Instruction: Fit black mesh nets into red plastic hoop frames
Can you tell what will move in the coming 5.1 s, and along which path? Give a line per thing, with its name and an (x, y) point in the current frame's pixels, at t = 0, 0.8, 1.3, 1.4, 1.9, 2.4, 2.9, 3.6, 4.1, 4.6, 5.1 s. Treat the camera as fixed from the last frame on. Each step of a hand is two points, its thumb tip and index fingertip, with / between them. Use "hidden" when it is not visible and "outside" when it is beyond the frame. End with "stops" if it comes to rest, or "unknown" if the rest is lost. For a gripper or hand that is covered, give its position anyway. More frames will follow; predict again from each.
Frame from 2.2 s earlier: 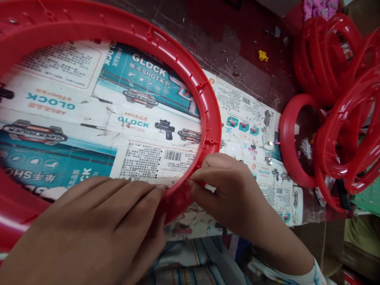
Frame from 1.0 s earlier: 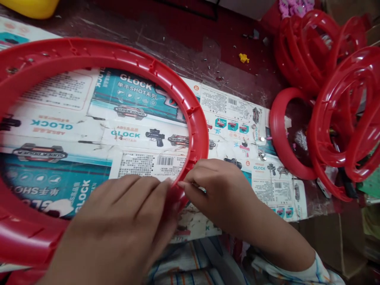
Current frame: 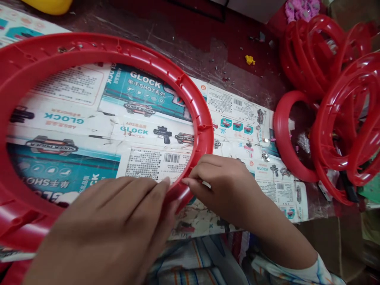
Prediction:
red plastic hoop frame: (98, 136) (98, 138) (98, 140) (101, 139) (100, 138) (104, 140) (98, 144) (98, 143) (102, 142) (104, 141) (99, 146)
left hand: (162, 201)/(163, 194) (163, 201)/(159, 198) (171, 188)/(164, 204) (173, 187)/(164, 202) (163, 194)/(158, 208) (173, 192)/(169, 201) (150, 199)/(151, 216) (170, 186)/(163, 199) (169, 183)/(157, 197) (147, 201)/(138, 217) (160, 199)/(161, 203)
right hand: (186, 173)/(195, 185) (194, 172)/(196, 183) (193, 171)/(197, 186) (192, 171)/(198, 188) (202, 166)/(196, 176) (190, 172)/(194, 183) (194, 165)/(191, 175) (187, 170)/(191, 182) (188, 173)/(193, 184) (187, 176)/(190, 184) (186, 186)/(196, 198)

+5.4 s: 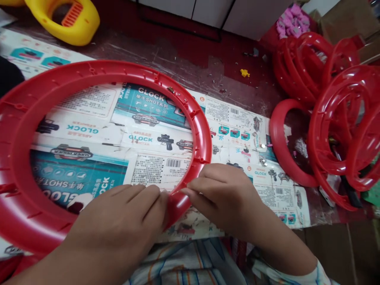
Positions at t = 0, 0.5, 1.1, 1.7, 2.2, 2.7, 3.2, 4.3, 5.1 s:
left hand: (152, 202)/(159, 211) (144, 211)/(148, 217) (164, 198)/(163, 209) (152, 208)/(146, 219) (167, 196)/(161, 206) unknown
right hand: (189, 184)/(200, 201) (184, 183)/(189, 194) (186, 181)/(190, 190) (184, 179)/(187, 190) (182, 182)/(188, 193) (191, 179)/(188, 185) (186, 176)/(190, 185) (192, 172)/(190, 178) (197, 169)/(197, 175)

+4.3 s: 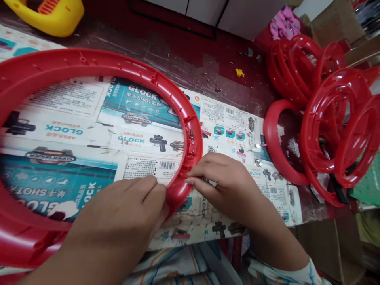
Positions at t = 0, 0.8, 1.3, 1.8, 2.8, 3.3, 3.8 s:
red plastic hoop frame: (88, 152) (97, 149) (96, 153) (96, 153) (100, 156) (101, 154) (99, 152)
left hand: (156, 197)/(153, 209) (167, 189)/(159, 203) (159, 198)/(157, 207) (170, 192)/(166, 193) (173, 203)/(181, 184) (152, 206)/(164, 194) (150, 205)/(168, 185)
right hand: (187, 174)/(185, 180) (192, 171)/(192, 177) (193, 165)/(192, 174) (193, 165)/(191, 173) (196, 180)/(191, 185) (187, 181)/(183, 186) (197, 173)/(192, 178)

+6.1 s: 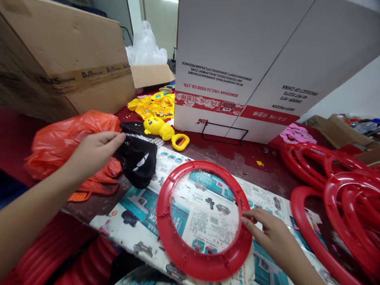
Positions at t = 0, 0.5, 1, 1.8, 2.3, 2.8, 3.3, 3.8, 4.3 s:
black mesh net with white logo: (137, 158) (155, 140) (182, 169) (263, 252) (240, 271) (254, 280) (216, 283) (203, 217) (199, 215)
black mesh net with white logo: hidden (149, 167) (167, 163) (167, 163) (167, 163) (168, 159) (156, 165) stops
left hand: (128, 137)/(128, 145) (148, 110)/(144, 105) unknown
right hand: (244, 215)/(241, 218) (254, 210)/(250, 220) (254, 213)/(251, 216) (269, 226)/(252, 235) (266, 252)/(248, 243) (285, 275)/(269, 266) outside (216, 178)/(214, 185) (211, 171)/(211, 178)

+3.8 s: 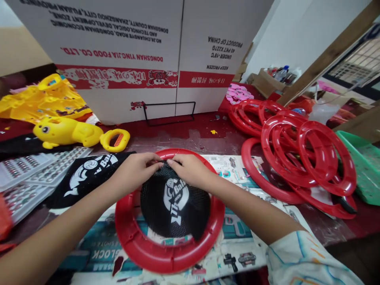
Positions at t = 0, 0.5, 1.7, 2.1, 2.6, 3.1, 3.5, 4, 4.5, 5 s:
red plastic hoop frame: (170, 210) (170, 210) (163, 208) stops
black mesh net with white logo: (176, 199) (168, 190) (168, 189) (169, 187) (170, 189) stops
left hand: (165, 161)/(164, 166) (160, 153)/(158, 158) (159, 155)/(154, 163) (162, 158)/(169, 157) (162, 161)/(170, 156) (163, 163)/(169, 156) (163, 164)/(170, 156) (165, 167)/(176, 156) (165, 165)/(175, 156) (164, 166)/(173, 156)
right hand: (168, 161)/(169, 169) (166, 154)/(169, 161) (169, 160)/(175, 164) (177, 154)/(177, 159) (176, 153)/(180, 158) (184, 154)/(183, 158) (185, 155)/(185, 159) (185, 156)/(185, 159) (184, 155)/(185, 159) (191, 158)/(190, 161)

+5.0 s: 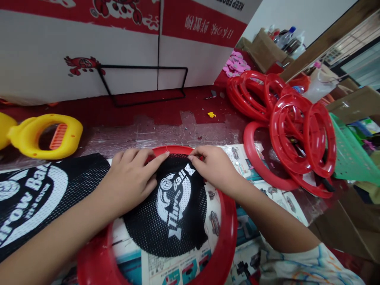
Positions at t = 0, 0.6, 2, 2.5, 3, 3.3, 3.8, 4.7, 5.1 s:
red plastic hoop frame: (159, 226) (157, 227) (163, 228) (161, 230) (189, 226) (190, 219) (189, 222) stops
black mesh net with white logo: (169, 204) (169, 203) (169, 207) (166, 201) (179, 207) (178, 207) (180, 210) stops
left hand: (153, 170)/(164, 154) (152, 171)/(165, 155) (168, 170)/(178, 156) (158, 160)/(172, 152) (174, 164)/(170, 158) (174, 154)/(173, 157) (173, 164)/(178, 162) (172, 165)/(178, 160) (172, 164)/(178, 159)
right hand: (191, 156)/(189, 159) (191, 154)/(191, 159) (189, 157)/(190, 159) (194, 168)/(197, 169) (183, 162)/(186, 156) (185, 156)/(186, 158) (188, 158)/(182, 157) (190, 156)/(183, 158) (191, 155)/(184, 157)

